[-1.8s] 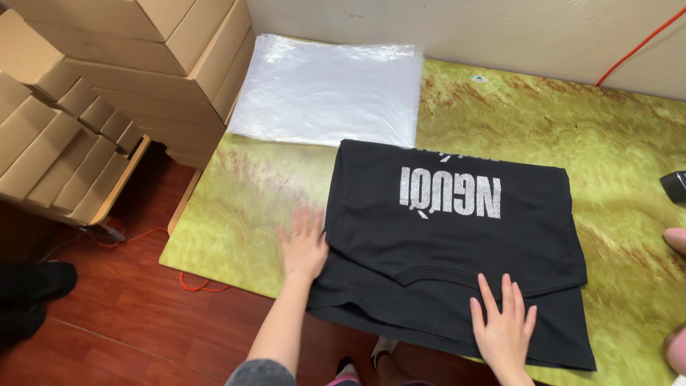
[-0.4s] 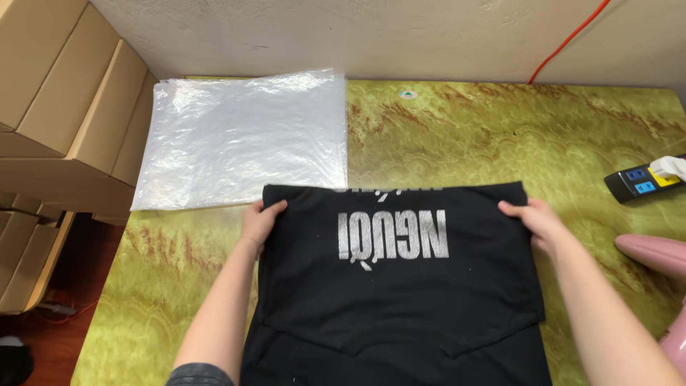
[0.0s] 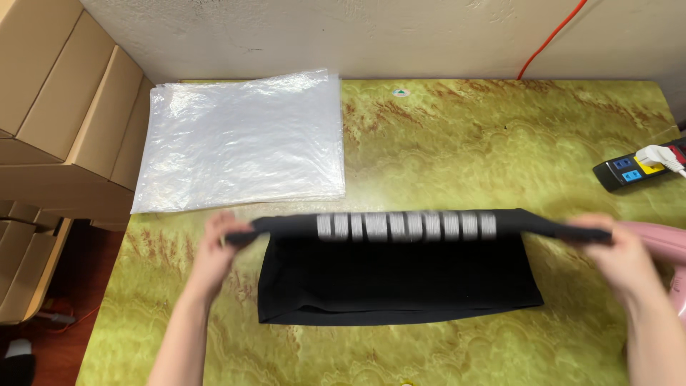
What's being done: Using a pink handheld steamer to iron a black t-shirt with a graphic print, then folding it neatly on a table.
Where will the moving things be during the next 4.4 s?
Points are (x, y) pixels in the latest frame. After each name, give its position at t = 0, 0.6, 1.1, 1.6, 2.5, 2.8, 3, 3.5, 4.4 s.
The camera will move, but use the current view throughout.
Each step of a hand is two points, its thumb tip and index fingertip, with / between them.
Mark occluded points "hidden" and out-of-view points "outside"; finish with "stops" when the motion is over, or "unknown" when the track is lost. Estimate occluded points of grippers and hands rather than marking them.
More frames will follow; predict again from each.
black t-shirt with white print: (399, 261) (402, 272) (398, 263) (398, 264) (397, 266) (410, 256) (436, 242) (424, 259) (422, 281)
left hand: (252, 234)/(252, 227) (286, 285)/(288, 289) (285, 296)/(281, 286) (281, 301)/(262, 257) (286, 286)/(272, 259) (318, 299)/(297, 269) (370, 310)/(364, 273) (360, 305)/(364, 270) (292, 317)/(331, 299)
right hand: (579, 251)/(572, 223) (535, 279)/(551, 256) (525, 270)/(531, 258) (545, 255)/(555, 240) (466, 242)/(479, 214) (463, 280)/(473, 249) (497, 252)/(522, 226) (365, 331)/(383, 298) (400, 370)/(396, 342)

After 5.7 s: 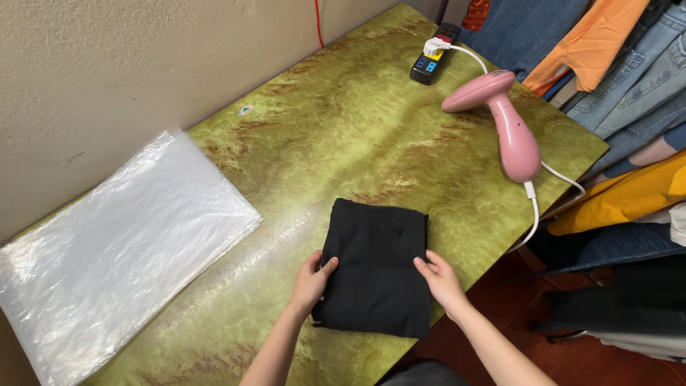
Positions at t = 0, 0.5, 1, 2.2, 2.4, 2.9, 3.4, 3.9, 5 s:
black t-shirt with white print: (374, 268) (376, 271) (372, 289) (388, 282) (386, 282) (391, 281) stops
left hand: (338, 259)/(338, 259) (334, 206)/(329, 202) (371, 218)/(366, 214) (360, 234)/(353, 217) (374, 251)/(356, 222) (372, 250)/(357, 221) (372, 251)/(363, 221) (373, 253)/(362, 222) (352, 203)/(347, 190)
right hand: (423, 261)/(423, 254) (420, 220)/(430, 212) (407, 218)/(409, 213) (371, 201)/(370, 201) (364, 208)/(369, 210) (373, 188)/(380, 192) (342, 203)/(355, 205) (360, 189)/(366, 194) (419, 210)/(421, 210)

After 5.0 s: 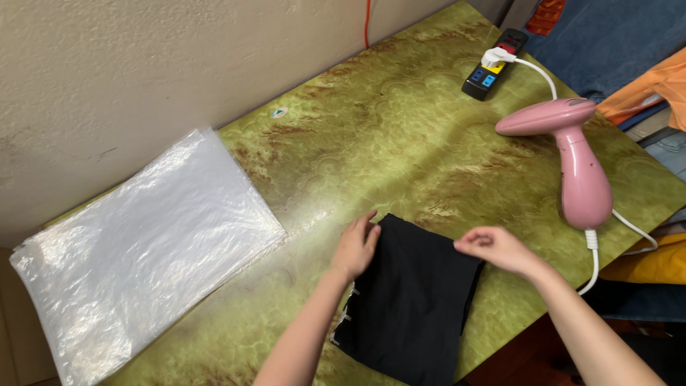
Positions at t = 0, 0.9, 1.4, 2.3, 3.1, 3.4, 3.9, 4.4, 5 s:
black t-shirt with white print: (409, 300) (399, 300) (419, 285) (431, 255) (431, 255) (431, 255) (451, 219) (451, 195) (451, 195)
clear plastic bag: hidden hidden hidden (159, 258) (222, 354) (301, 333) (297, 348) (292, 342) (286, 344)
left hand: (380, 228)/(376, 211) (415, 305)/(407, 265) (369, 291)/(358, 258) (163, 331)/(164, 343) (281, 317)/(288, 317) (315, 241)/(316, 240) (375, 328)/(333, 282) (368, 332)/(332, 285) (362, 349)/(333, 296)
right hand: (456, 248)/(458, 245) (408, 271)/(417, 241) (421, 284)/(421, 252) (424, 283)/(427, 251) (431, 260)/(430, 231) (456, 246)/(450, 219) (469, 215)/(468, 187) (427, 234)/(423, 236) (388, 313)/(399, 302)

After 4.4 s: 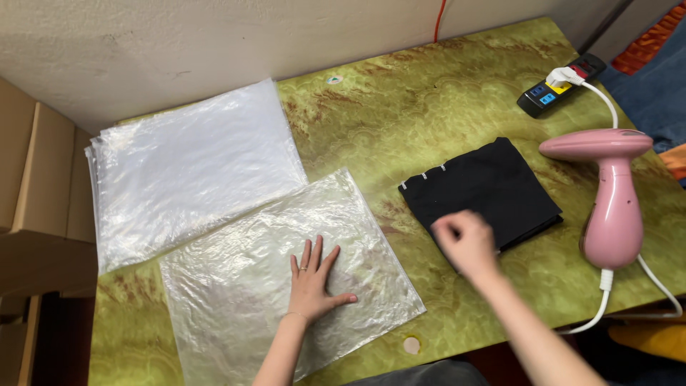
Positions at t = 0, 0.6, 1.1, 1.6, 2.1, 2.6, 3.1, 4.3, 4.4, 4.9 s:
black t-shirt with white print: (480, 199) (480, 199) (480, 199) (480, 199) (480, 199) (480, 199) (470, 215) (428, 266) (423, 282) (422, 296)
clear plastic bag: (287, 281) (282, 283) (273, 285) (270, 286) (269, 287) (273, 286) (283, 277) (279, 282) (271, 283) (301, 269)
left hand: (357, 298)/(338, 246) (347, 309)/(336, 255) (345, 313)/(334, 258) (386, 295)/(374, 276) (357, 301)/(357, 292) (362, 295)/(370, 277) (400, 296)/(386, 254) (359, 225)/(356, 213) (359, 229)/(359, 217) (411, 240)/(417, 218)
right hand: (441, 226)/(437, 227) (381, 291)/(394, 284) (385, 293)/(385, 287) (383, 313)/(381, 302) (388, 303)/(378, 272) (423, 280)/(427, 256) (435, 245)/(438, 226) (414, 241)/(426, 209) (420, 254)/(427, 221) (425, 275)/(420, 270)

